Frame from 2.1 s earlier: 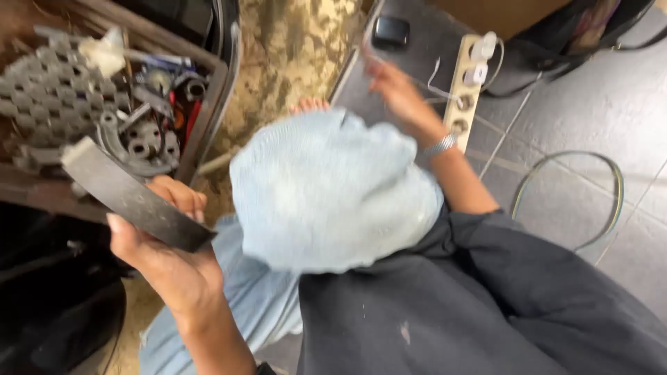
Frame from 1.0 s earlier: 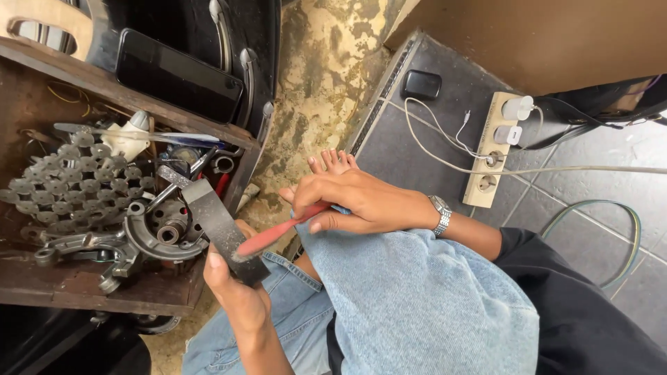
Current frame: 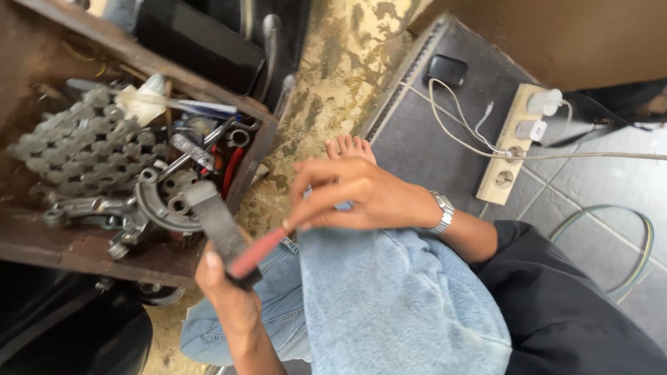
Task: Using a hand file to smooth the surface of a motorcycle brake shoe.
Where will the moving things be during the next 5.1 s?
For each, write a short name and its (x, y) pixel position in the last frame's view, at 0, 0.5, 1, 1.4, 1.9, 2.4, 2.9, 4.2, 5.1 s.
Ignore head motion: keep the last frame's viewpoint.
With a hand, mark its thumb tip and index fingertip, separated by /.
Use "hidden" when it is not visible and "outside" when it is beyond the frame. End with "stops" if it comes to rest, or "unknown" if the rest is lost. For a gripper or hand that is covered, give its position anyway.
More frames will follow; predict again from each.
curved metal brake shoe: (222, 231) (232, 227) (232, 226) (225, 247) (222, 252) (233, 246) (242, 238) (254, 243) (255, 238)
red-handled wire brush: (276, 236) (257, 244) (234, 199) (244, 230) (244, 274) (253, 239) (243, 237) (237, 260) (236, 225)
left hand: (208, 257)/(241, 238) (224, 243)/(249, 223) (221, 239)/(234, 216) (217, 265)/(233, 238) (208, 262)/(235, 243) (216, 263)/(243, 231) (227, 256)/(248, 230) (242, 258)/(260, 235) (238, 253)/(256, 228)
right hand: (306, 230)/(295, 228) (275, 229)/(266, 235) (250, 200)/(237, 197) (268, 225)/(248, 227) (255, 260)/(246, 268) (272, 238)/(257, 236) (262, 240)/(245, 232) (252, 254)/(240, 258) (251, 224)/(236, 221)

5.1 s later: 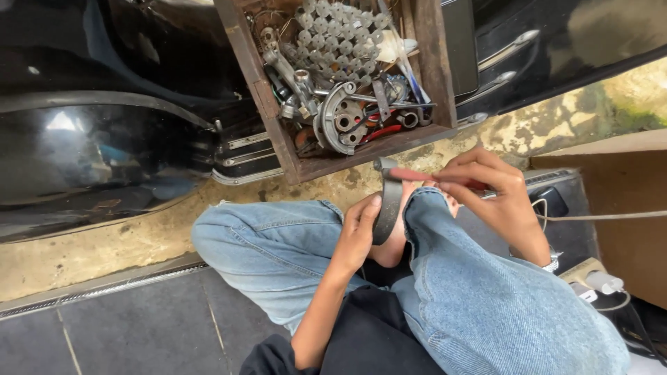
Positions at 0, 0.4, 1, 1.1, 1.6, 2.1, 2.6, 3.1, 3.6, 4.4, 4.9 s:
curved metal brake shoe: (391, 200) (391, 192) (385, 191) (383, 193) (382, 199) (378, 194) (377, 194) (374, 191) (370, 194) (369, 191) (375, 193)
red-handled wire brush: (430, 178) (430, 172) (413, 207) (410, 220) (415, 220) (414, 198) (413, 201) (404, 221) (404, 221) (400, 229) (405, 222)
left hand: (376, 200)/(390, 194) (376, 189)/(396, 198) (375, 188)/(395, 193) (373, 186)/(396, 193) (368, 188)/(390, 195) (363, 190)/(379, 185) (362, 191)/(376, 183) (358, 192)/(376, 186) (353, 190)/(379, 188) (357, 192)/(370, 175) (361, 193)/(376, 176)
right hand: (442, 185)/(435, 175) (437, 176)/(433, 168) (425, 211)/(415, 205) (424, 219)/(415, 217) (428, 222)/(419, 217) (428, 203)/(422, 196) (433, 208)/(422, 201) (433, 231)/(410, 217) (437, 231)/(413, 219) (431, 239)/(411, 229) (436, 234)/(421, 220)

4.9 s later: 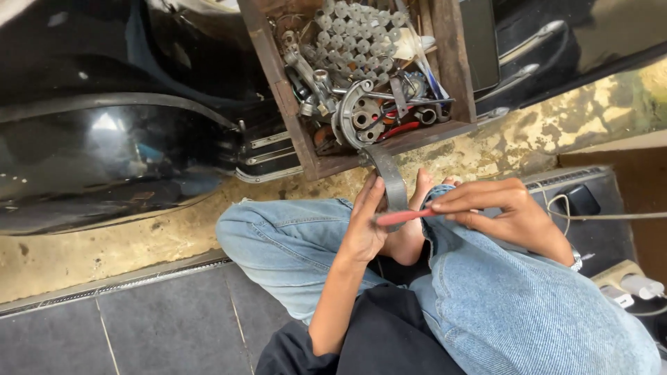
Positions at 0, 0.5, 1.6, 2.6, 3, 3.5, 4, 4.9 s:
curved metal brake shoe: (393, 185) (395, 184) (393, 179) (391, 172) (388, 173) stops
red-handled wire brush: (423, 213) (434, 194) (434, 198) (431, 205) (424, 210) (428, 201) (434, 192) (426, 210)
left hand: (379, 184)/(395, 169) (382, 181)/(387, 167) (379, 175)/(390, 180) (375, 167)/(384, 158) (372, 163)/(382, 155) (378, 175)/(393, 167) stops
right hand: (455, 225)/(440, 210) (453, 202)/(445, 194) (455, 208)/(446, 193) (447, 208)/(440, 200) (439, 213)/(433, 208) (448, 210)/(440, 198) (455, 206)/(446, 192) (449, 223)/(439, 207)

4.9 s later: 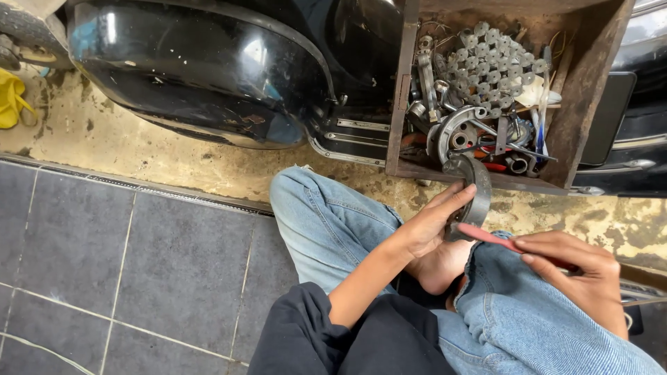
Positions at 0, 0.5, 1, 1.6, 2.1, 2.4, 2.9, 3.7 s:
curved metal brake shoe: (478, 194) (476, 200) (476, 203) (481, 203) (510, 219) (516, 233) (523, 228) (514, 227)
red-handled wire brush: (504, 243) (527, 224) (523, 226) (530, 228) (520, 205) (523, 199) (537, 195) (533, 199)
left hand: (469, 191)/(484, 188) (470, 195)/(487, 192) (470, 197)/(486, 197) (480, 208)/(493, 197) (523, 251)/(501, 242) (480, 221)/(479, 223) (479, 203)/(525, 251) (486, 202)/(526, 249)
right hand: (524, 263)/(519, 244) (546, 240)/(545, 229) (536, 243)/(538, 230) (552, 233)/(547, 212) (518, 225)/(507, 216) (526, 221)/(511, 219) (537, 216)/(520, 213) (530, 214)/(517, 213)

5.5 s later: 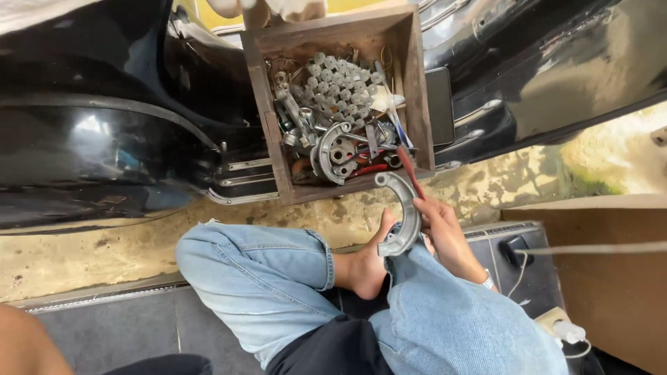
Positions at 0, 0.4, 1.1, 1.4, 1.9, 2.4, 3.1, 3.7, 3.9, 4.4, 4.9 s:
curved metal brake shoe: (410, 214) (427, 180) (367, 211) (348, 209) (349, 218) (347, 222) (353, 216) (355, 218) stops
red-handled wire brush: (415, 182) (442, 144) (389, 201) (379, 256) (380, 248) (386, 227) (382, 244) (394, 230) (407, 205) (405, 199) (406, 210)
left hand: (386, 206)/(427, 239) (372, 191)/(395, 189) (362, 209)/(371, 204) (345, 209)/(355, 213) (331, 215)/(354, 214) (332, 222)/(349, 219) (336, 220)/(353, 213) (339, 222)/(351, 220) (345, 223)/(358, 217) (342, 228)/(353, 218) (340, 229)/(353, 214)
right hand: (416, 202)/(411, 204) (440, 169)/(427, 155) (408, 206)/(385, 213) (400, 255)/(376, 245) (397, 238)/(379, 232) (402, 226)/(385, 216) (400, 231)/(387, 223) (410, 222)/(400, 209) (418, 208)/(414, 199) (418, 205)/(411, 196) (418, 213)/(415, 202)

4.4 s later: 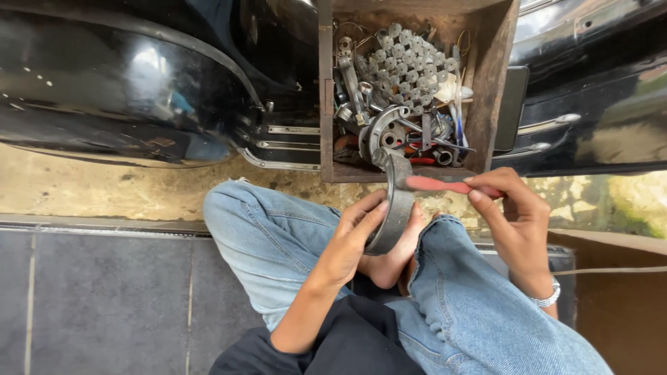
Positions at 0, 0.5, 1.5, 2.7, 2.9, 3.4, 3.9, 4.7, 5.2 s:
curved metal brake shoe: (398, 202) (400, 200) (590, 262) (514, 218) (500, 209) (461, 178) (455, 167) (438, 180) (445, 194)
red-handled wire brush: (456, 187) (455, 199) (621, 312) (576, 220) (555, 200) (507, 186) (494, 186) (498, 174) (496, 184)
left hand: (382, 206)/(393, 198) (380, 207)/(392, 194) (575, 272)/(600, 266) (502, 228)/(527, 222) (484, 222)/(508, 213) (450, 187)/(470, 181) (441, 180)/(457, 169) (426, 189)/(444, 178) (429, 209)/(450, 197)
right hand: (470, 196)/(465, 186) (468, 205)/(468, 193) (638, 312)/(666, 308) (600, 218)/(608, 209) (587, 195)/(592, 189) (530, 185)/(532, 176) (517, 187)/(520, 176) (515, 181)/(519, 174) (514, 188)/(514, 178)

